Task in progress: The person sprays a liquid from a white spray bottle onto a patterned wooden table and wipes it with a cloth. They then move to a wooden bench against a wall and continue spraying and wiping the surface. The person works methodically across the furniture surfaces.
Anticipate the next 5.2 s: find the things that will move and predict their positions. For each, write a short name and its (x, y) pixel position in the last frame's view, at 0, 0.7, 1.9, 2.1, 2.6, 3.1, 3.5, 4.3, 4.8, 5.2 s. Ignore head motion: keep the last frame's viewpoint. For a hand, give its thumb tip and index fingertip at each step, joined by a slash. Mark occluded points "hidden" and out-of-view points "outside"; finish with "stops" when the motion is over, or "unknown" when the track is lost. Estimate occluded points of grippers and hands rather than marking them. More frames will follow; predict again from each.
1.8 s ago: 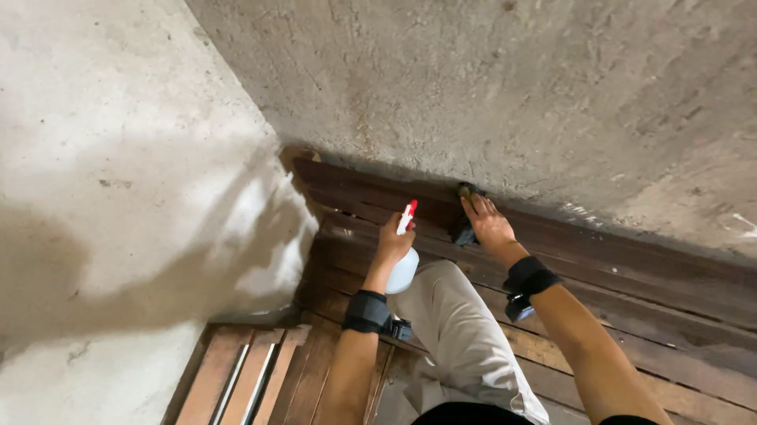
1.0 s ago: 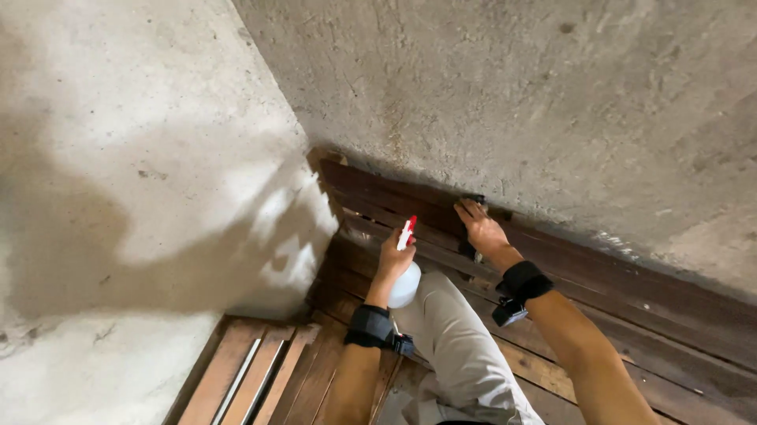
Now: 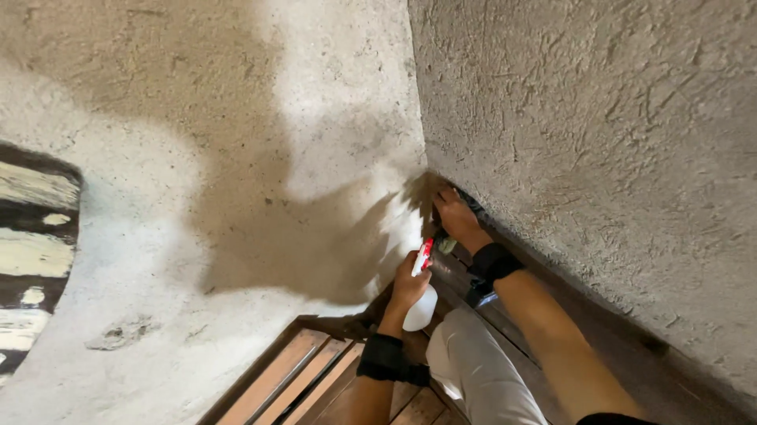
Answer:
white spray bottle with red nozzle: (420, 297) (436, 330) (537, 416) (552, 420) (550, 397) (530, 385) (526, 381) (539, 386) (557, 395) (533, 378)
olive green and dark grey cloth: (452, 221) (491, 270) (662, 395) (676, 402) (680, 402) (674, 402) (650, 396) (636, 388) (681, 424) (667, 403)
left hand: (426, 271)/(426, 255) (449, 300)/(449, 286) (569, 388)/(573, 375) (588, 393)/(592, 382) (586, 375)/(591, 367) (567, 364)/(571, 357) (561, 359)/(565, 351) (580, 366)/(584, 360) (603, 378)/(606, 372) (571, 354)/(575, 347)
right hand: (442, 210)/(431, 191) (500, 266)/(492, 238) (683, 423)/(682, 386) (693, 421)/(695, 386) (696, 418)/(699, 386) (692, 419)/(697, 385) (652, 391)/(653, 358) (654, 387)/(647, 352) outside/(698, 387) (655, 380)/(646, 352)

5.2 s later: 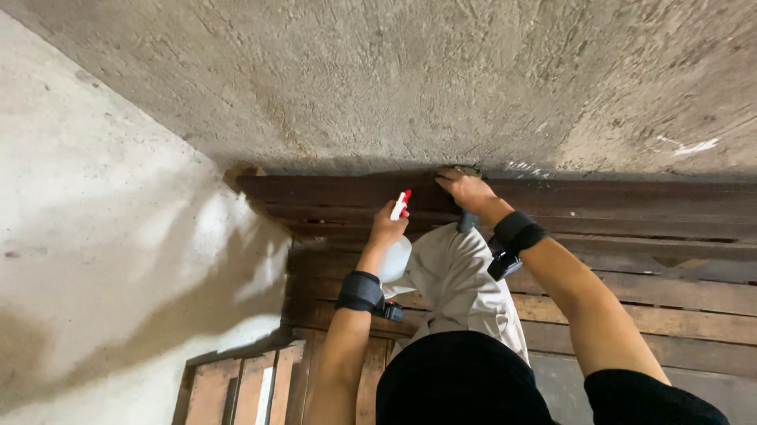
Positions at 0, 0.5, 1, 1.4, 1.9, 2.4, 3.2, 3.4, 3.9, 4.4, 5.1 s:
white spray bottle with red nozzle: (395, 250) (384, 249) (370, 253) (390, 252) (405, 252) (420, 244) (375, 251) (365, 256) (379, 253) (421, 250) (396, 249)
olive green and dark grey cloth: (465, 197) (431, 199) (406, 200) (414, 204) (431, 199) (456, 200) (404, 199) (393, 202) (399, 202) (461, 201) (464, 209)
left hand: (404, 214)/(404, 209) (389, 213)/(388, 204) (372, 217)/(372, 209) (396, 216)/(395, 209) (414, 216)/(413, 208) (429, 205)/(429, 198) (375, 213)/(374, 205) (364, 220)/(362, 211) (383, 216)/(382, 210) (433, 214)/(434, 209) (403, 209)/(403, 202)
right hand: (451, 189)/(436, 176) (410, 183)/(396, 176) (389, 188)/(380, 178) (413, 187)/(397, 181) (433, 189)/(420, 186) (472, 182)/(455, 179) (382, 182)/(372, 180) (369, 184)/(359, 182) (400, 188)/(385, 188) (480, 189)/(474, 186) (460, 193)/(449, 186)

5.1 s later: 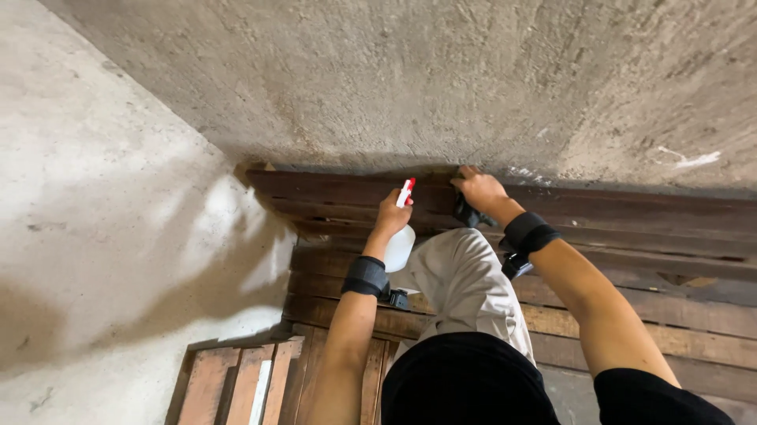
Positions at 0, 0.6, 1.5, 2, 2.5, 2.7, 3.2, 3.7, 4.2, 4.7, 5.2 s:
white spray bottle with red nozzle: (399, 241) (361, 247) (328, 232) (311, 242) (307, 237) (308, 238) (313, 241) (340, 243) (367, 259) (395, 274) (404, 280)
olive green and dark grey cloth: (467, 205) (394, 195) (309, 173) (295, 187) (278, 165) (267, 163) (264, 166) (307, 186) (356, 190) (401, 197) (422, 199)
left hand: (407, 203)/(408, 196) (357, 208)/(353, 204) (312, 207)/(302, 200) (296, 219)/(283, 211) (292, 215)/(286, 211) (293, 216)/(285, 211) (297, 216)/(287, 211) (327, 217)/(320, 211) (357, 227)/(351, 219) (389, 242)/(382, 232) (403, 247)/(398, 234)
right hand: (464, 190)/(454, 182) (384, 182)/(369, 175) (291, 167)/(279, 161) (304, 188)/(278, 184) (281, 190)/(265, 181) (273, 190)/(264, 182) (284, 190)/(279, 184) (334, 192)/(329, 186) (384, 197)/(378, 191) (428, 209)/(416, 202) (452, 215)/(433, 207)

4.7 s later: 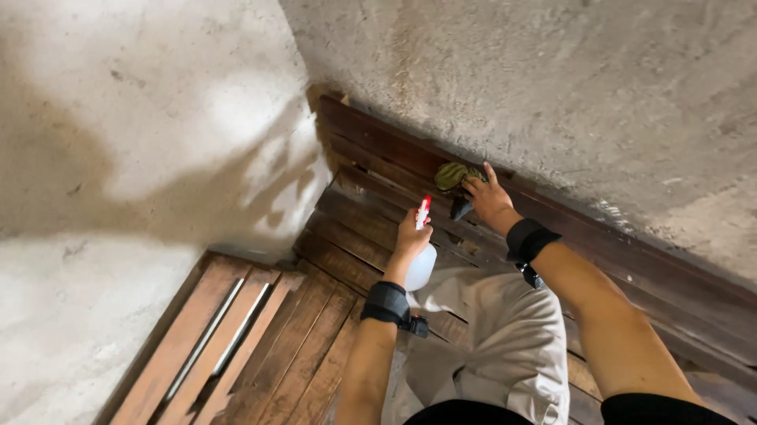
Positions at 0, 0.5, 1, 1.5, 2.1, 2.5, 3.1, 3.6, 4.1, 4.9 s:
white spray bottle with red nozzle: (420, 257) (427, 267) (454, 282) (485, 303) (550, 336) (573, 344) (524, 319) (510, 325) (566, 341) (699, 424)
olive green and dark grey cloth: (457, 185) (478, 196) (525, 208) (586, 242) (663, 284) (694, 298) (674, 286) (628, 248) (649, 270) outside
left hand: (427, 225)/(424, 212) (440, 236)/(439, 220) (476, 251)/(477, 239) (508, 271)/(507, 263) (580, 300)/(577, 290) (605, 311)/(601, 302) (548, 285)/(546, 275) (530, 292)/(526, 280) (588, 311)/(587, 299) (735, 397)/(734, 383)
right hand: (479, 208)/(469, 196) (501, 225)/(485, 208) (540, 243)/(524, 221) (602, 280)/(585, 254) (684, 317)/(663, 289) (706, 336)/(689, 304) (645, 295)/(635, 272) (607, 272)/(586, 243) (668, 305)/(658, 286) outside

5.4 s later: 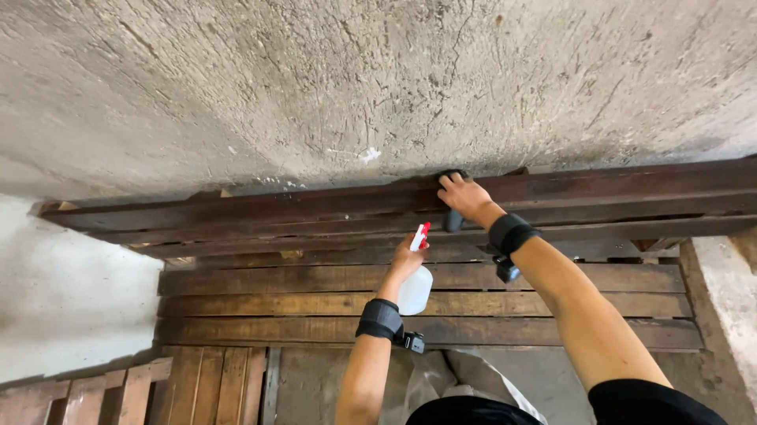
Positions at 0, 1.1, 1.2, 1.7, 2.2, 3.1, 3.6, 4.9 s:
white spray bottle with red nozzle: (414, 282) (417, 270) (423, 270) (445, 278) (451, 279) (464, 276) (479, 273) (552, 265)
olive green and dark grey cloth: (454, 197) (444, 201) (447, 200) (446, 200) (452, 201) (465, 201) (476, 200) (545, 194)
left hand: (426, 249)/(425, 240) (428, 240)/(428, 231) (432, 240)/(432, 227) (451, 245)/(449, 233) (457, 246)/(454, 233) (468, 245)/(464, 229) (482, 242)/(480, 225) (560, 232)/(558, 223)
right hand: (454, 203)/(446, 197) (440, 187)/(438, 180) (443, 187)/(440, 180) (453, 186)/(449, 179) (462, 187)/(455, 178) (474, 186)/(468, 179) (488, 188)/(482, 179) (561, 187)/(554, 181)

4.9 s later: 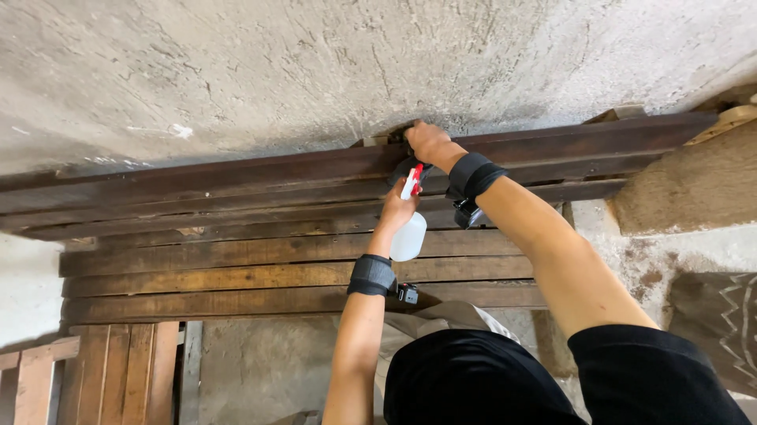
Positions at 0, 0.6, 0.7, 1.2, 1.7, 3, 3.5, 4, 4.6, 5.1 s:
white spray bottle with red nozzle: (408, 227) (426, 226) (432, 226) (435, 228) (420, 231) (491, 223) (543, 224) (566, 226) (538, 223) (446, 230)
olive green and dark grey cloth: (405, 156) (446, 158) (452, 157) (460, 158) (462, 154) (511, 143) (643, 136) (668, 155) (642, 141) (541, 149)
left hand: (415, 194)/(415, 185) (438, 193)/(436, 184) (442, 194)/(443, 185) (444, 197)/(444, 184) (434, 201)/(434, 191) (499, 191)/(498, 182) (559, 194)/(559, 181) (583, 198)/(583, 187) (551, 191)/(549, 176) (453, 198)/(451, 183)
right hand: (419, 148)/(414, 141) (453, 142)/(449, 137) (459, 143)/(455, 138) (468, 141)/(465, 138) (471, 140)/(471, 135) (524, 138)/(518, 127) (668, 143)/(665, 134) (688, 144)/(702, 144) (627, 137)/(640, 145) (525, 148)/(538, 155)

